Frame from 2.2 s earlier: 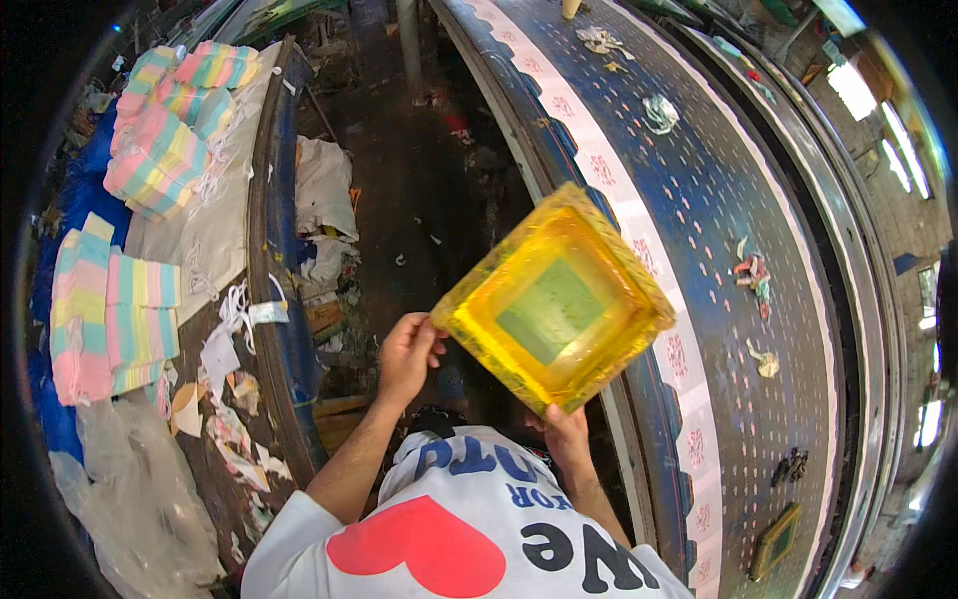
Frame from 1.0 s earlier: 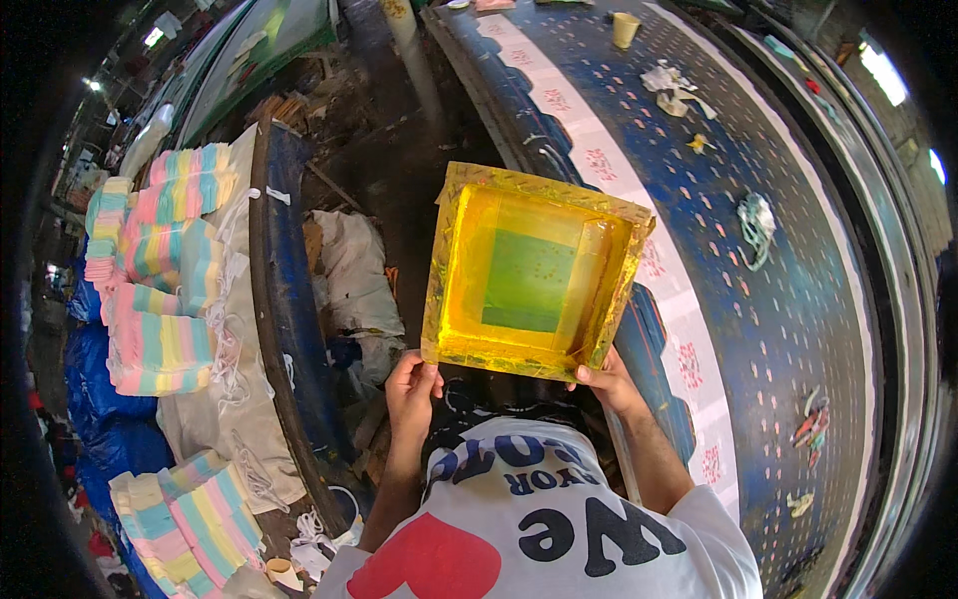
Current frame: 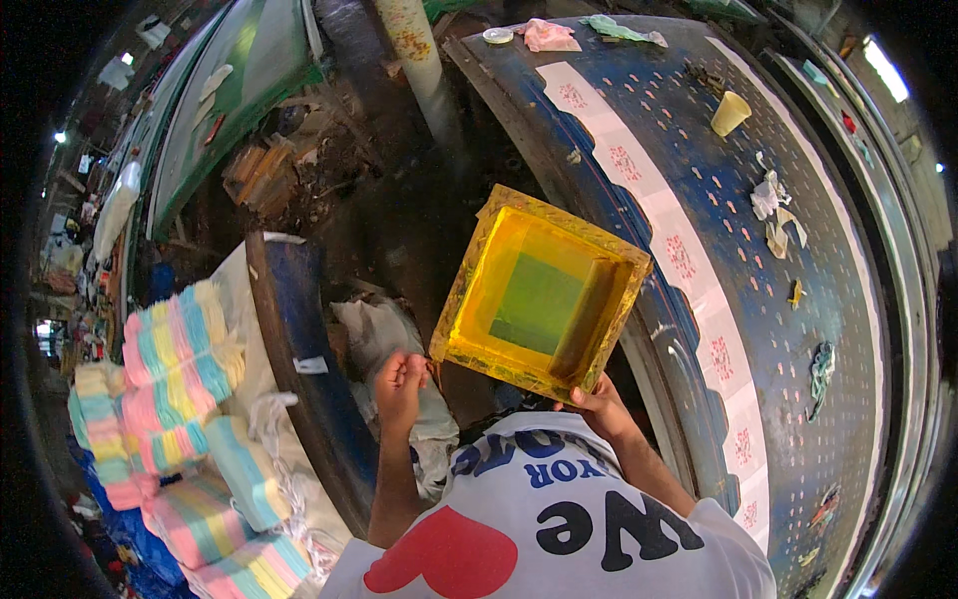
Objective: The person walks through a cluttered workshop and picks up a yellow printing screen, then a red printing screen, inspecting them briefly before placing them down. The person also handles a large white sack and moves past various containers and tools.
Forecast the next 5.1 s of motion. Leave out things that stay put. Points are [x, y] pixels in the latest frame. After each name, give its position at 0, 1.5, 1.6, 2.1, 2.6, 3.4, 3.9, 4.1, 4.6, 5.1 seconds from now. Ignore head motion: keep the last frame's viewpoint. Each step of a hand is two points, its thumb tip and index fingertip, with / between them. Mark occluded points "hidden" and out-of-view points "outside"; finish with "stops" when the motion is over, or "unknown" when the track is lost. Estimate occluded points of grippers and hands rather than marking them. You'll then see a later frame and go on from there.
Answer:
yellow square printing screen: [540, 297] [532, 49] [559, 69] [565, 96] [565, 97] [567, 94] [533, 70] [533, 70] hidden hidden
left hand: [417, 355]/[419, 358] [488, 46]/[500, 28] [516, 64]/[529, 47] [524, 89]/[540, 75] [526, 90]/[542, 76] [529, 85]/[537, 76] [451, 88]/[457, 81] [396, 91]/[397, 92] [282, 120]/[283, 120] [237, 177]/[237, 177]
right hand: [569, 389]/[560, 364] [524, 97]/[550, 103] [551, 115]/[574, 121] [551, 146]/[589, 147] [551, 147]/[591, 148] [554, 139]/[597, 148] [477, 82]/[478, 74] [408, 86]/[410, 83] [298, 114]/[299, 110] [236, 157]/[230, 157]

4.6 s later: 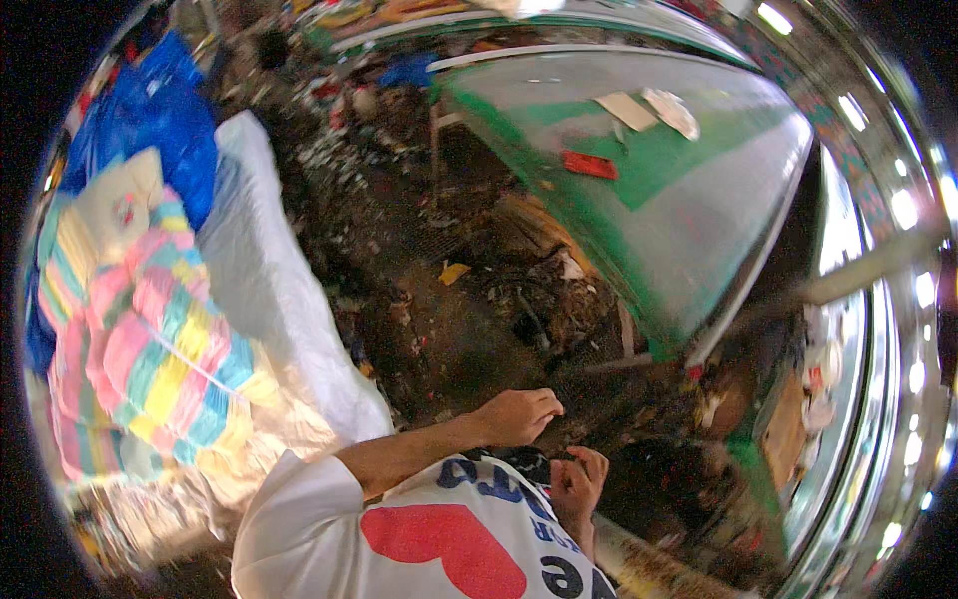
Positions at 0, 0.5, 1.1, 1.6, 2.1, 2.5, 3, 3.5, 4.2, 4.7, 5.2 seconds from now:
left hand: [555, 421]/[557, 413] [477, 304]/[477, 300] [396, 188]/[398, 186] [324, 99]/[325, 99] [361, 60]/[363, 59] [401, 15]/[402, 18] [473, 20]/[478, 17] outside outside outside outside
right hand: [553, 464]/[561, 465] [509, 299]/[509, 288] [427, 179]/[425, 174] [373, 95]/[374, 93] [367, 54]/[370, 53] [435, 36]/[438, 36] [469, 41]/[472, 39] [543, 8]/[543, 8] outside outside outside

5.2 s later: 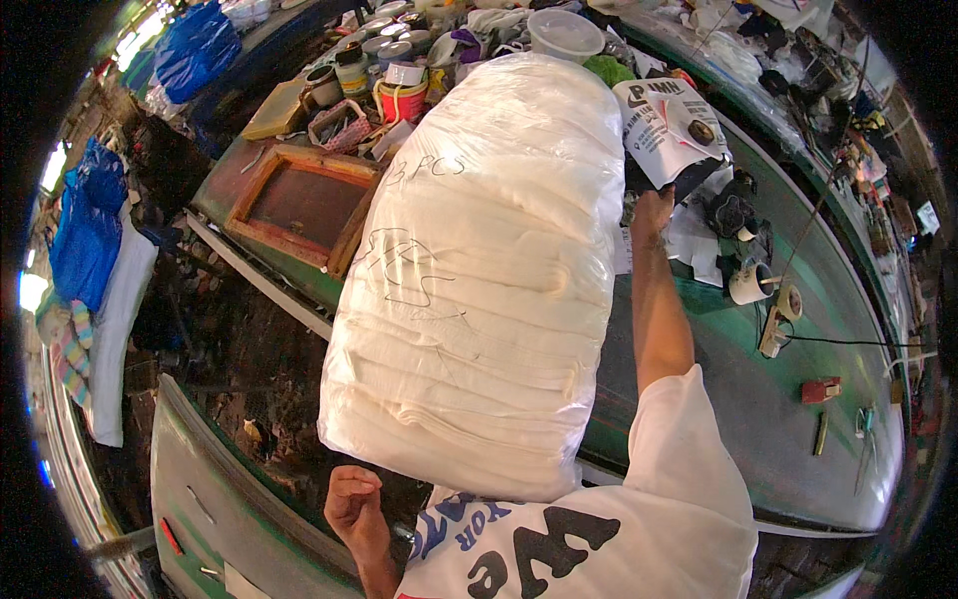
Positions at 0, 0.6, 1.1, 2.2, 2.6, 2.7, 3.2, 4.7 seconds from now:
left hand: [379, 486]/[370, 488] [385, 484]/[373, 485] [359, 469]/[354, 455] [199, 434]/[187, 426] [147, 356]/[138, 348] [138, 345]/[129, 335] [123, 315]/[118, 311] [98, 431]/[98, 430]
right hand: [656, 189]/[665, 181] [645, 187]/[652, 183] [676, 202]/[678, 192] [219, 407]/[213, 406] [150, 330]/[140, 334] [146, 307]/[137, 311] [125, 308]/[120, 310] [108, 430]/[107, 431]

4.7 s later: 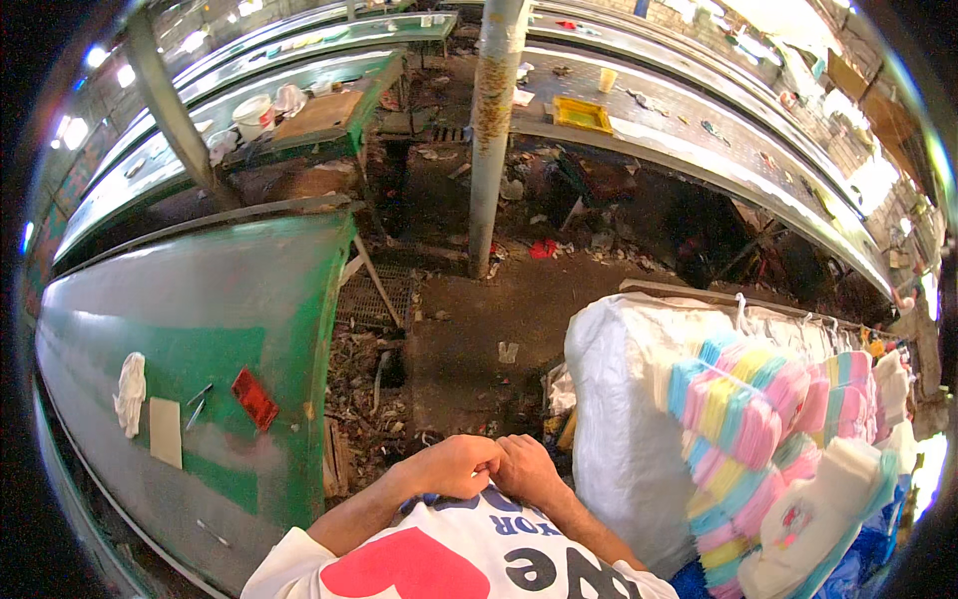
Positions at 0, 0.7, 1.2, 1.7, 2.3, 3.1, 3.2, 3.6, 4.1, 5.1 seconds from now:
left hand: [488, 471]/[493, 468] [504, 211]/[505, 212] [529, 175]/[528, 180] [585, 174]/[585, 178] [656, 158]/[654, 164] [742, 208]/[744, 212] [746, 215]/[747, 219] [786, 222]/[784, 226] [807, 242]/[808, 244] [850, 268]/[849, 270]
right hand: [490, 463]/[495, 457] [523, 249]/[525, 249] [555, 209]/[561, 217] [595, 191]/[593, 186] [660, 177]/[661, 175] [758, 233]/[761, 233] [756, 240]/[758, 240] [782, 234]/[783, 234] [808, 256]/[810, 260] [851, 273]/[850, 275]

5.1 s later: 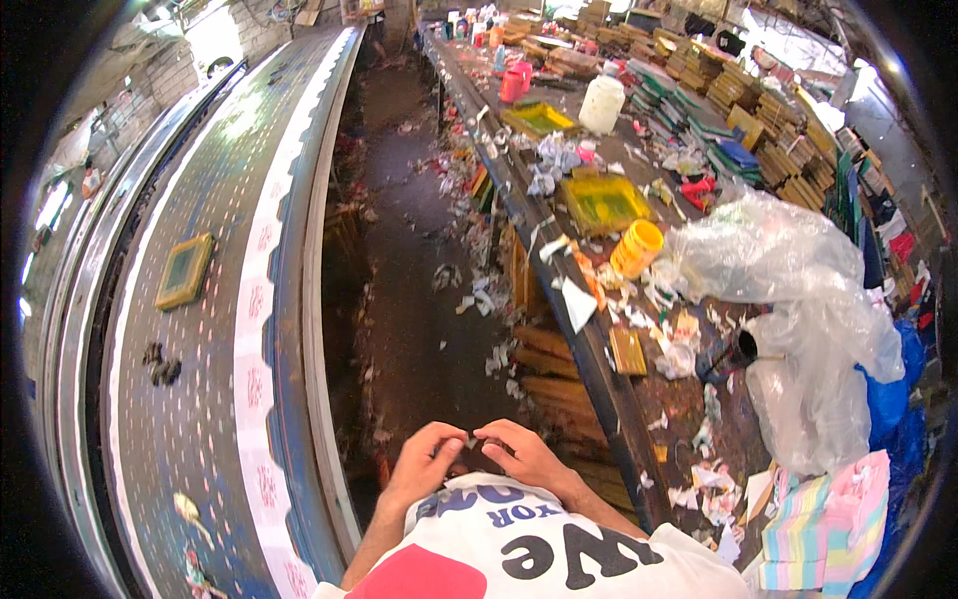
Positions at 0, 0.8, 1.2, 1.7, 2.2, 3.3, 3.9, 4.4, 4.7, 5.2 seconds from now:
left hand: [456, 442]/[460, 437] [393, 289]/[398, 288] [374, 259]/[379, 260] [378, 308]/[384, 312] [368, 277]/[372, 274] [360, 116]/[364, 119] [382, 101]/[385, 103] [402, 70]/[404, 74] [426, 58]/[427, 61] [438, 52]/[439, 55]
right hand: [485, 451]/[479, 435] [415, 262]/[408, 251] [431, 226]/[424, 214] [391, 278]/[372, 262] [404, 271]/[379, 258] [399, 119]/[402, 108] [412, 86]/[417, 79] [476, 76]/[486, 75] [506, 87]/[521, 89] [503, 86]/[518, 89]

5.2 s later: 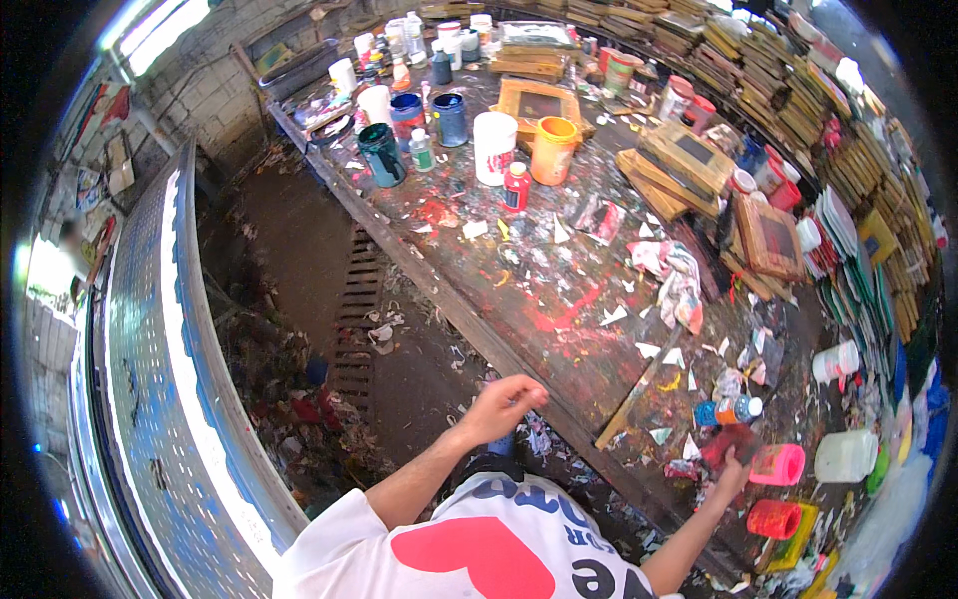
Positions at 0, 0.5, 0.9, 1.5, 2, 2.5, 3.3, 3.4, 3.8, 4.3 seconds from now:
red ink-stained squeegee: [729, 446] [702, 512] [694, 544] outside outside outside hidden hidden hidden hidden
left hand: [538, 394]/[542, 397] [618, 470]/[618, 470] [643, 545]/[647, 538] outside outside outside unknown
right hand: [732, 446]/[752, 439] [714, 523]/[711, 510] [688, 564]/[694, 542] outside outside outside outside unknown

